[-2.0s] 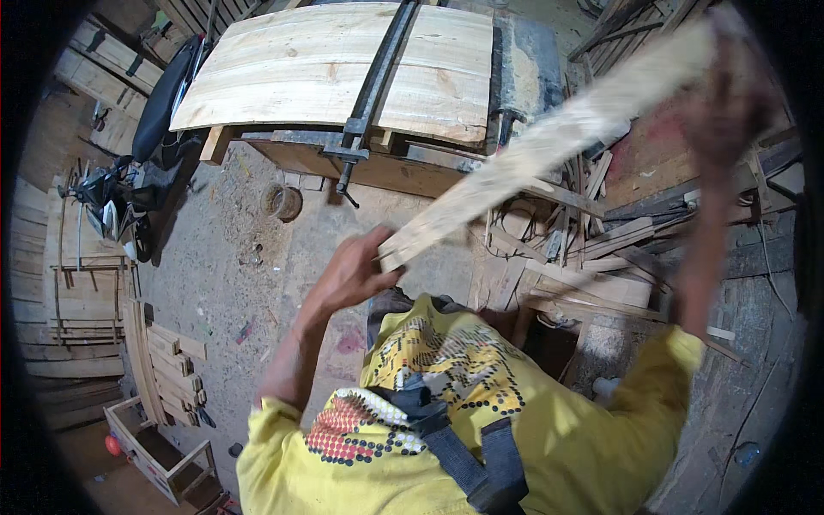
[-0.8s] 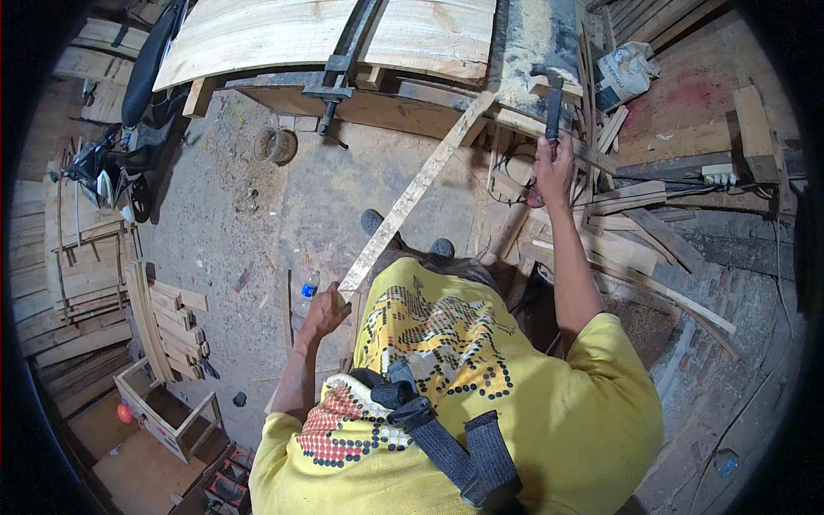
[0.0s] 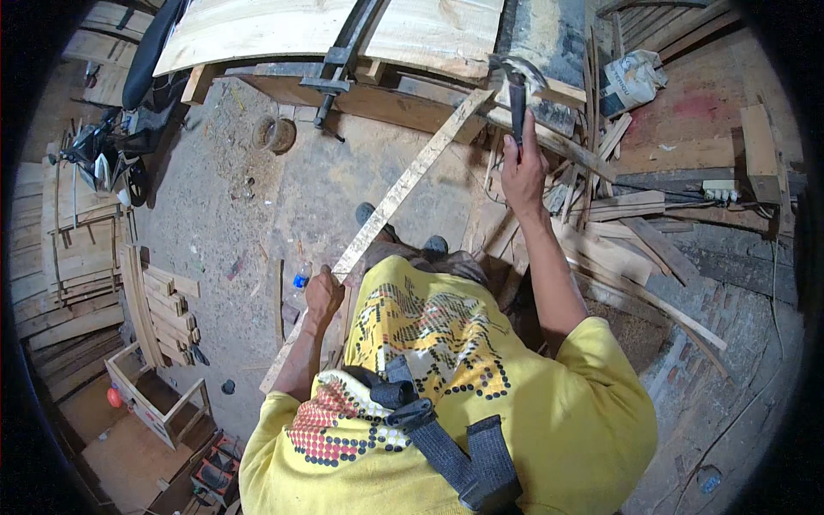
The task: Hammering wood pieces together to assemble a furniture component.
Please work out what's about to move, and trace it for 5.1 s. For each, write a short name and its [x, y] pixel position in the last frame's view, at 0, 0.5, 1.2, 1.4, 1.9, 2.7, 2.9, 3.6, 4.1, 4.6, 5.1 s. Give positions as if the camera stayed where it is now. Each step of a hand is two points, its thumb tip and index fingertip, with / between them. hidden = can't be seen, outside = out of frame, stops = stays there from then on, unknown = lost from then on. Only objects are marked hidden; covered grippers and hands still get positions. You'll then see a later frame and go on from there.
long thin wooden strip: [371, 230] [369, 233] [365, 244] [368, 236] [364, 234] [362, 236] [360, 238] stops
claw hammer with red and black handle: [518, 109] [510, 120] [482, 134] [500, 106] [486, 106] [508, 98] [469, 138] [443, 121] [467, 124] [462, 167] [416, 182]
right hand: [508, 138]/[528, 108] [502, 149]/[516, 117] [484, 154]/[493, 123] [493, 139]/[510, 108] [491, 140]/[497, 105] [500, 135]/[515, 104] [476, 165]/[482, 133] [459, 160]/[458, 125] [469, 164]/[474, 130] [460, 185]/[458, 156] [444, 195]/[434, 168]

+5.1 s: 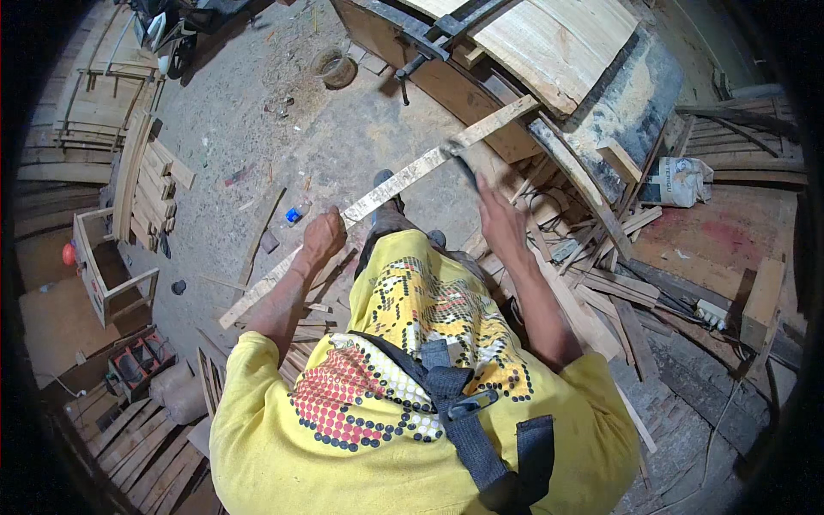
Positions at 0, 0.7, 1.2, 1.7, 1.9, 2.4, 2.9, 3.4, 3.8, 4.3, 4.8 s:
long thin wooden strip: [373, 201] [345, 199] [350, 194] [344, 194] [347, 189] [368, 209] [330, 59] [346, 38] [353, 48] [328, 40] [312, 54]
claw hammer with red and black handle: [469, 175] [385, 204] [401, 188] [385, 205] [398, 202] [478, 203] [547, 184] [496, 168] [499, 130] [544, 100] [507, 152]
left hand: [339, 225]/[335, 221] [338, 208]/[333, 203] [340, 206]/[333, 204] [338, 203]/[331, 199] [341, 209]/[334, 211] [318, 253]/[298, 222] [338, 67]/[333, 58] [350, 3]/[348, 4] [334, 9]/[340, 20] [320, 10]/[331, 26] [274, 11]/[289, 15]
right hand: [485, 200]/[489, 171] [416, 234]/[406, 208] [422, 228]/[416, 198] [415, 229]/[409, 201] [412, 237]/[401, 206] [478, 234]/[487, 207] [526, 211]/[536, 195] [488, 202]/[505, 175] [493, 186]/[518, 147] [518, 176]/[543, 130] [512, 201]/[533, 159]

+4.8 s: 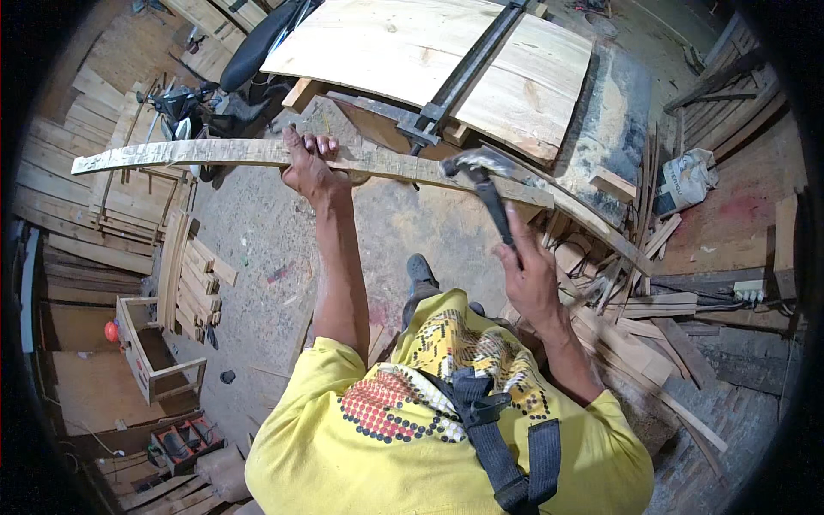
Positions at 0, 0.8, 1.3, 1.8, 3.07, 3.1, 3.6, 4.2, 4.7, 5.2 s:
long thin wooden strip: [322, 156] [338, 145] [342, 137] [413, 77] [523, 61] [524, 61] [514, 78] [506, 92] stops
claw hammer with red and black handle: [492, 202] [493, 189] [499, 184] [525, 214] [605, 144] [606, 140] [620, 76] [595, 88] [557, 92] [520, 123]
left hand: [286, 123]/[298, 125] [258, 130]/[276, 139] [256, 124]/[273, 126] [404, 32]/[378, 40] [511, 105]/[503, 86] [511, 105]/[503, 86] [466, 110]/[457, 104] [481, 173]/[458, 175] stops
right hand: [507, 243]/[514, 201] [516, 231]/[527, 195] [511, 236]/[521, 197] [519, 232]/[534, 213] [588, 143]/[594, 141] [590, 139]/[595, 136] [615, 84]/[618, 77] [595, 98]/[596, 86] [557, 107]/[546, 88] [542, 139]/[529, 121]

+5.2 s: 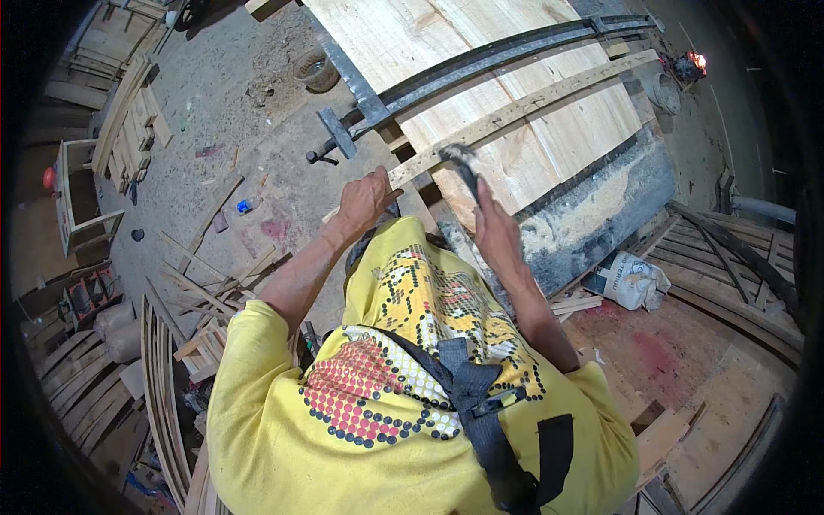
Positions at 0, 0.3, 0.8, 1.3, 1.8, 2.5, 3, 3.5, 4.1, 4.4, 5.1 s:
long thin wooden strip: [487, 126] [483, 128] [486, 124] [488, 122] [497, 119] [502, 122] [524, 107] [552, 87] [568, 90] stops
claw hammer with red and black handle: [469, 180] [555, 180] [670, 181] [671, 200] [703, 183] [554, 137] [584, 130] [759, 153] [693, 105] [681, 92] [607, 105]
left hand: [399, 192]/[378, 184] [399, 195]/[377, 185] [396, 196]/[376, 186] [394, 196]/[374, 188] [391, 201]/[372, 188] [387, 208]/[368, 197] [386, 203]/[370, 188] [549, 104]/[553, 79] [553, 105]/[566, 84] [550, 103]/[563, 82] unknown
right hand: [479, 214]/[480, 185] [505, 203]/[521, 170] [611, 187]/[622, 173] [611, 185]/[600, 176] [655, 167]/[646, 157] [553, 161]/[565, 140] [576, 157]/[594, 137] [720, 126]/[752, 142] [657, 110]/[682, 107] [657, 105]/[677, 100] [603, 125]/[618, 108]

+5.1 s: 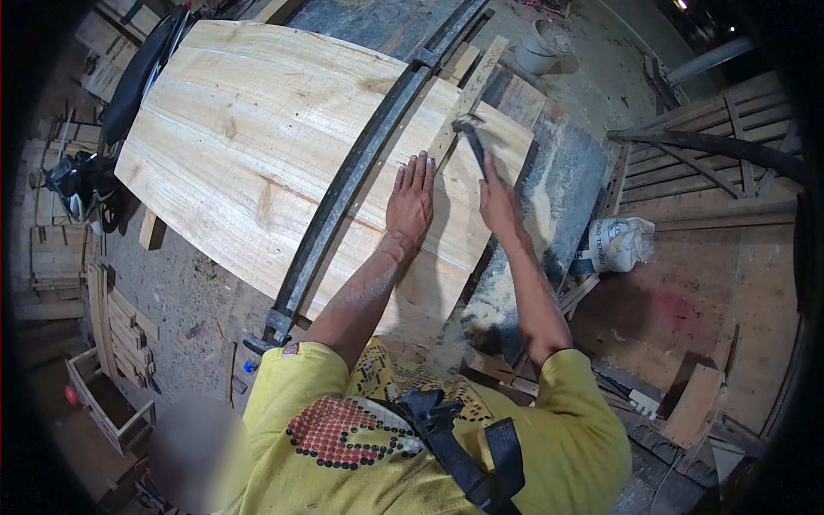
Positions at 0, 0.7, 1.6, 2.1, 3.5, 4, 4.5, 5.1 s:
long thin wooden strip: [430, 157] [432, 155] [430, 150] [437, 147] [421, 174] [404, 243] stops
claw hammer with red and black handle: [478, 152] [514, 79] [479, 81] [478, 66] [503, 90] [481, 271] [479, 288] [472, 227]
right hand: [484, 177]/[491, 147] [533, 106]/[534, 80] [489, 61]/[504, 61] [479, 31]/[504, 28] [627, 33]/[613, 59] [588, 194]/[578, 221] [523, 322]/[514, 298] [464, 265]/[478, 235]

